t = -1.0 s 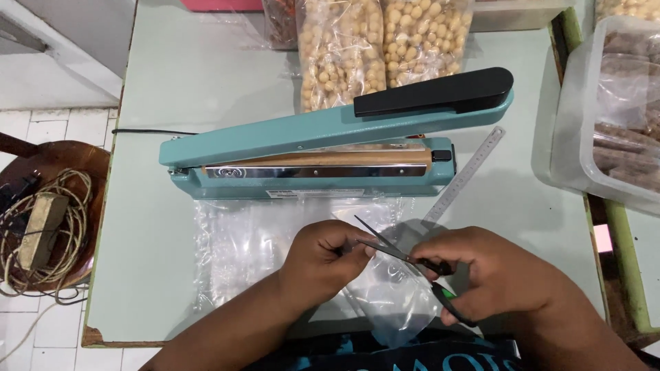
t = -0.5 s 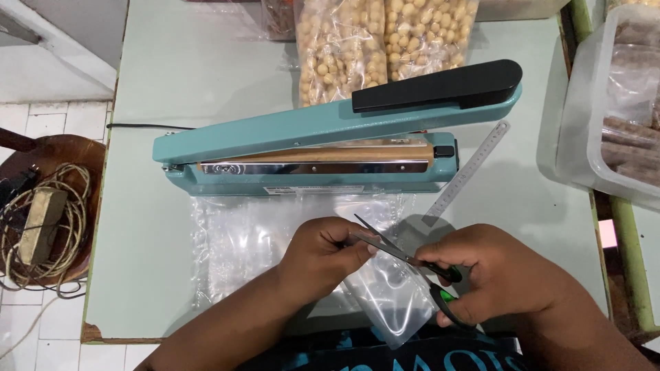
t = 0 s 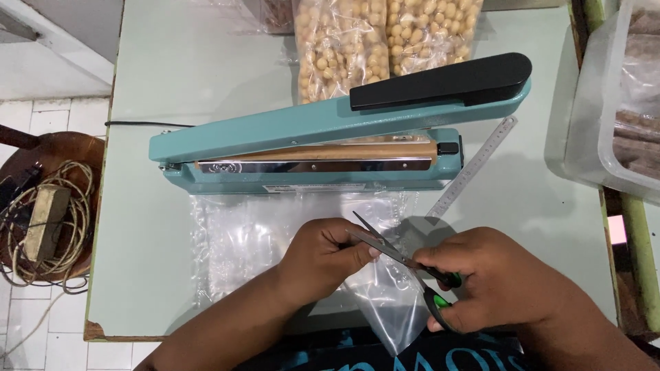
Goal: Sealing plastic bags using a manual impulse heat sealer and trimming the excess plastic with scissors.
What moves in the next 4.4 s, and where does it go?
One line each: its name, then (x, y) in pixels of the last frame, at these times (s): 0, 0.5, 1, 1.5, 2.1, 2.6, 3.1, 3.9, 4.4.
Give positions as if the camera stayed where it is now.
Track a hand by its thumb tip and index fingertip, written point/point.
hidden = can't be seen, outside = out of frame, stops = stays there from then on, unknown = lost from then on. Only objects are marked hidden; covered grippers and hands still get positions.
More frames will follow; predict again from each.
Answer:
scissors with black and green handles: (414, 268) (410, 267) (419, 259) (405, 265) (453, 211) (459, 238) (474, 223) (473, 225) (482, 224)
clear plastic bag: (390, 298) (387, 298) (388, 299) (391, 307) (365, 219) (333, 174) hidden hidden hidden
left hand: (377, 249)/(382, 244) (375, 248)/(375, 249) (374, 246)/(377, 243) (380, 254)/(379, 261) (322, 211)/(314, 196) (314, 216)/(306, 184) (326, 279)/(294, 242) (331, 270)/(325, 245) (334, 270)/(322, 246)
right hand: (431, 327)/(408, 271) (429, 320)/(416, 279) (435, 322)/(415, 267) (418, 313)/(402, 273) (469, 251)/(465, 217) (470, 265)/(469, 239) (472, 248)/(482, 248) (475, 251)/(488, 253) (487, 248)/(489, 233)

